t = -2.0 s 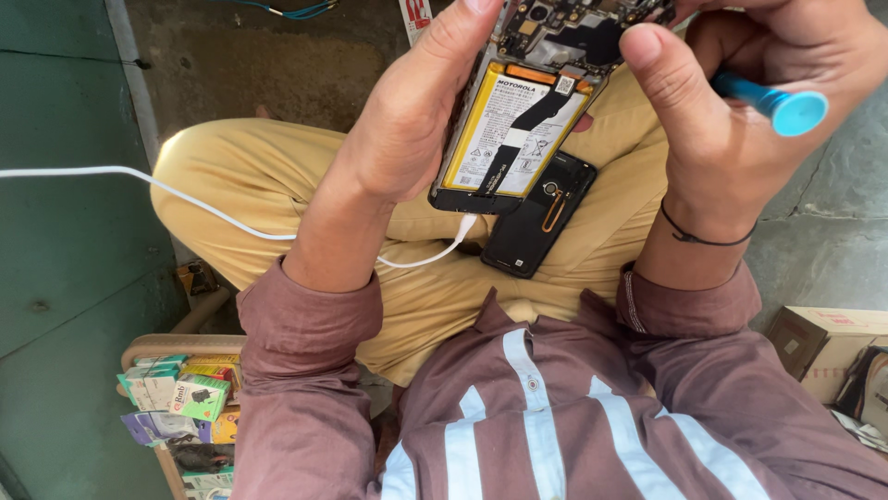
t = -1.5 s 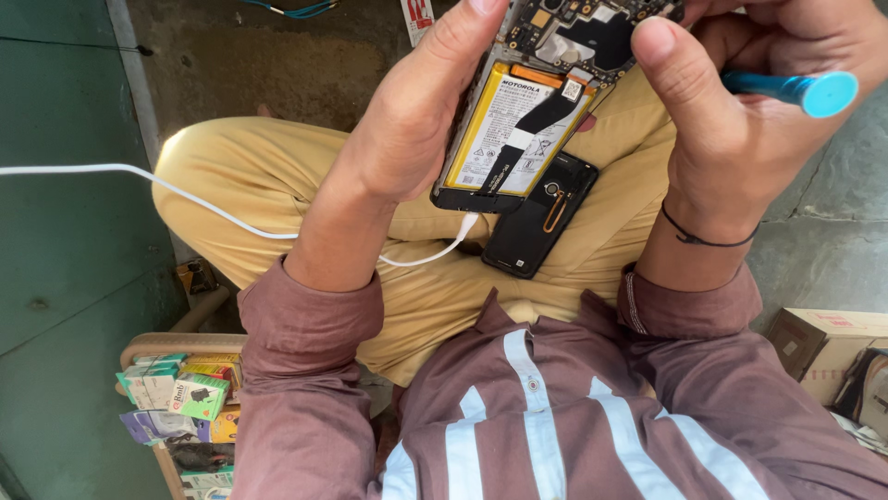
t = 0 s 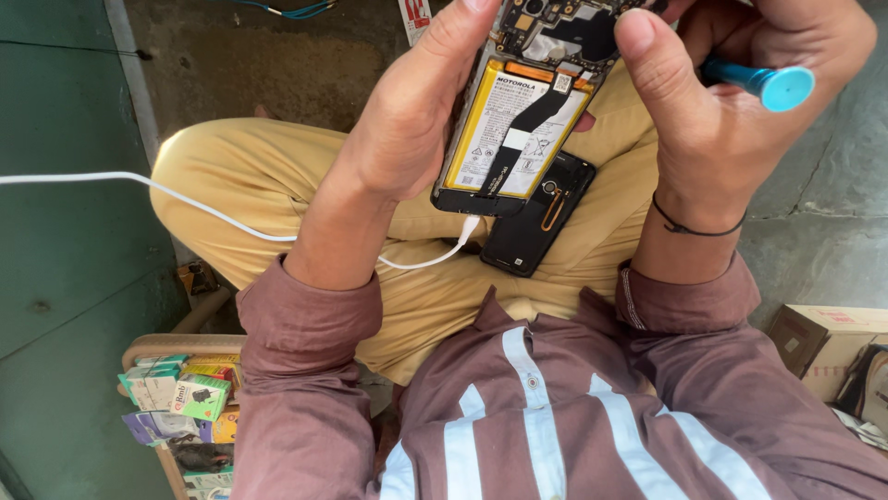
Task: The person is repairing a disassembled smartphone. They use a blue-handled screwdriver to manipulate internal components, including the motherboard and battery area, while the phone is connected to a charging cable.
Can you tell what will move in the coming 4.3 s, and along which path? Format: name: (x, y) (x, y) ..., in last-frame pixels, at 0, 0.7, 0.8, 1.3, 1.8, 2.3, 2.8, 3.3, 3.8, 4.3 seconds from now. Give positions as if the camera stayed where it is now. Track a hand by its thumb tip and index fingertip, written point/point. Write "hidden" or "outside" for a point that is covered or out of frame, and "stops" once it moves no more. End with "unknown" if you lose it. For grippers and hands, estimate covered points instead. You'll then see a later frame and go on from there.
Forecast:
opened Motorola smartphone: (527, 94) (530, 95) (530, 95) (531, 100) (529, 100) (544, 101) (547, 78) stops
blue-handled screwdriver: (756, 81) (749, 77) (749, 77) (749, 70) (730, 73) (750, 78) (754, 109) (751, 113) (752, 115) (757, 95)
white charging cable: (222, 217) (225, 217) (225, 217) (226, 219) (227, 220) (228, 223) (232, 220) (231, 214) (231, 205) (229, 199)
left hand: outside/(565, 24) outside/(569, 27) outside/(568, 27) outside/(570, 39) (537, 31)/(569, 22) (557, 66)/(556, 31) (574, 109)/(563, 35) (574, 104)/(565, 35) (578, 109)/(567, 47) (577, 101)/(566, 30)
right hand: (636, 39)/(679, 17) (642, 37)/(674, 18) (643, 41)/(676, 16) (648, 23)/(674, 36) (632, 32)/(678, 20) (621, 54)/(677, 29) (612, 66)/(650, 53) (612, 69)/(646, 49) (610, 70)/(645, 53) (614, 60)/(652, 58)

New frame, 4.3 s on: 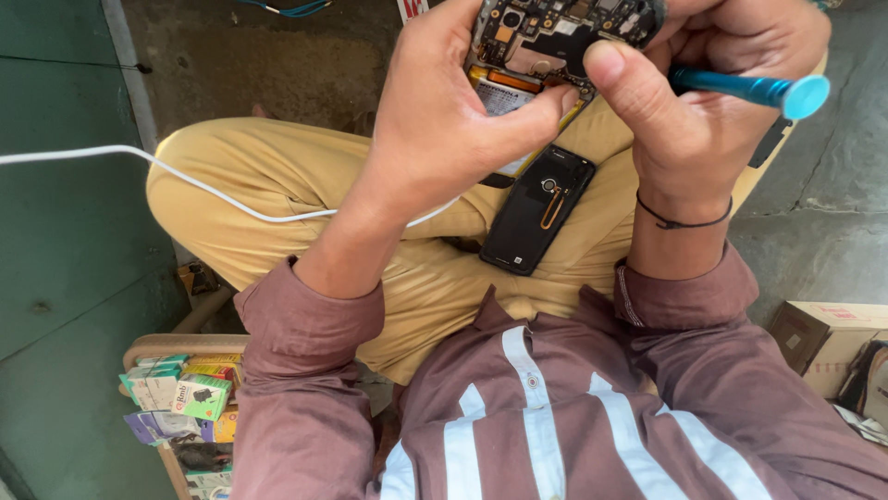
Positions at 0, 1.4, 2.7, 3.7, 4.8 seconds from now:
opened Motorola smartphone: (537, 75) (508, 62) (511, 59) (519, 55) (520, 58)
blue-handled screwdriver: (749, 87) (696, 69) (660, 59) (710, 54) (710, 59)
phone motherboard: (561, 33) (526, 20) (522, 15) (555, 7) (561, 8)
left hand: (568, 96)/(556, 24) (546, 62)/(524, 24) (527, 53)/(516, 25) outside outside/(477, 6)
right hand: (605, 55)/(644, 52) (592, 58)/(609, 23) (559, 41)/(577, 35) (592, 26)/(611, 38) (586, 32)/(611, 41)

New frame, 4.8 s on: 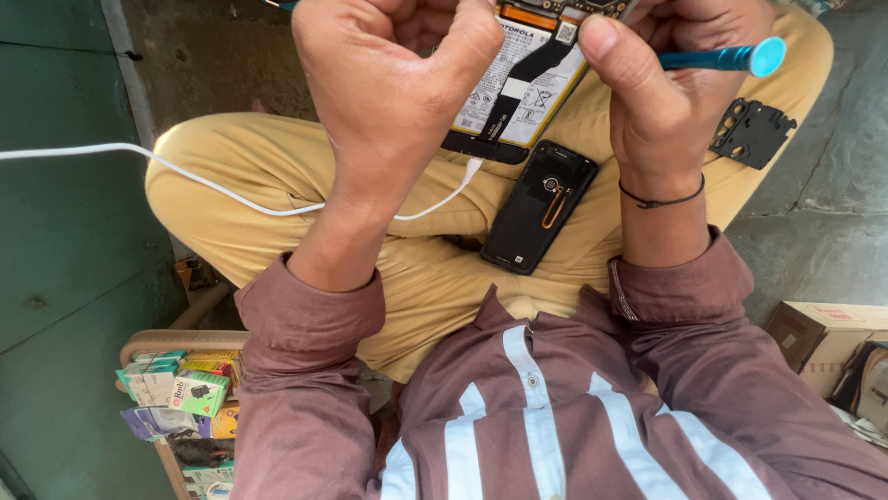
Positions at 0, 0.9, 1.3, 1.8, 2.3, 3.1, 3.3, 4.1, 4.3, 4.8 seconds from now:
opened Motorola smartphone: (527, 56) (534, 69) (542, 82) (544, 79) stops
blue-handled screwdriver: (719, 58) (755, 36) (762, 26) (784, 33) (790, 48) (739, 102) (753, 93) (771, 81) (774, 81) (779, 73)
phone motherboard: (569, 6) (572, 11) (576, 16) (582, 17) (591, 15) (585, 20) (592, 17) stops
white charging cable: (222, 193) (232, 207) (236, 215) (235, 215) (233, 199) stops
left hand: outside/(485, 2) outside/(483, 22) (490, 1)/(482, 31) (495, 1)/(483, 41) (508, 15)/(494, 33) (493, 6)/(489, 41) (495, 11)/(491, 30) (491, 0)/(489, 39) (492, 4)/(489, 40) (496, 12)/(490, 32)
right hand: (594, 30)/(619, 39) (622, 34)/(633, 36) (637, 40)/(646, 40) (646, 40)/(658, 32) (649, 41)/(656, 37) (607, 58)/(640, 60) (614, 54)/(646, 56) (628, 49)/(650, 50) stops

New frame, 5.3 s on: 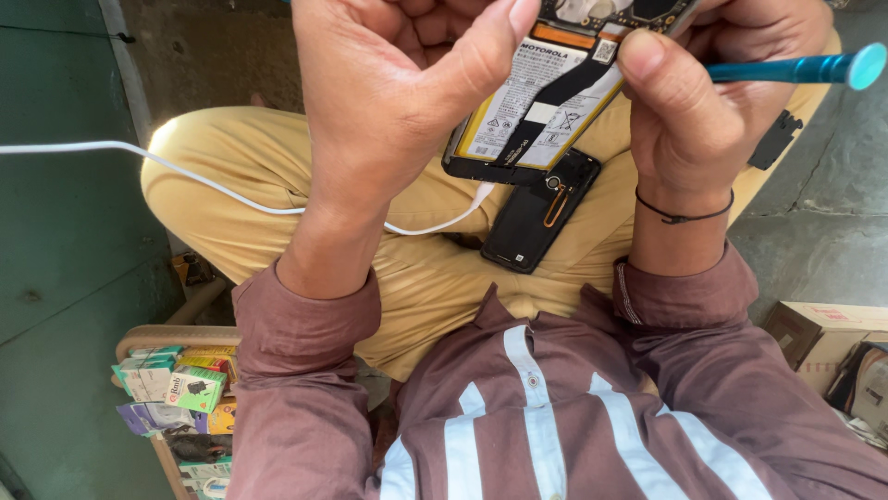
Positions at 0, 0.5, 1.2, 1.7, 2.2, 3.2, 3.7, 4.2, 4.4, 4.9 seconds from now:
opened Motorola smartphone: (555, 72) (552, 69) (553, 69) (553, 66) (545, 69) (499, 119) (470, 81) (481, 80) (485, 77) (500, 70)
blue-handled screwdriver: (794, 69) (786, 73) (775, 84) (794, 49) (774, 48) (605, 31) (628, 31) (641, 15) (640, 13) (677, 27)
phone motherboard: (608, 14) (604, 12) (600, 13) (598, 3) (592, 4) (522, 43) (476, 11) (483, 14) (487, 12) (497, 19)
white charging cable: (229, 196) (229, 195) (228, 191) (227, 201) (227, 197) (210, 212) (223, 219) (238, 199) (239, 193) (242, 175)
left hand: (518, 9)/(505, 20) (517, 5)/(507, 21) (515, 2)/(500, 25) outside/(473, 33) outside/(507, 12) (478, 107)/outside (483, 43)/(455, 16) (491, 36)/(458, 36) (492, 34)/(458, 34) (505, 44)/(481, 43)
right hand: (642, 43)/(657, 42) (635, 43)/(655, 41) (626, 48)/(655, 54) (645, 33)/(659, 47) (628, 31)/(643, 39) (535, 83)/(519, 69) (518, 53)/(517, 39) (533, 22)/(540, 26) (539, 20)/(544, 20) (549, 25)/(564, 35)

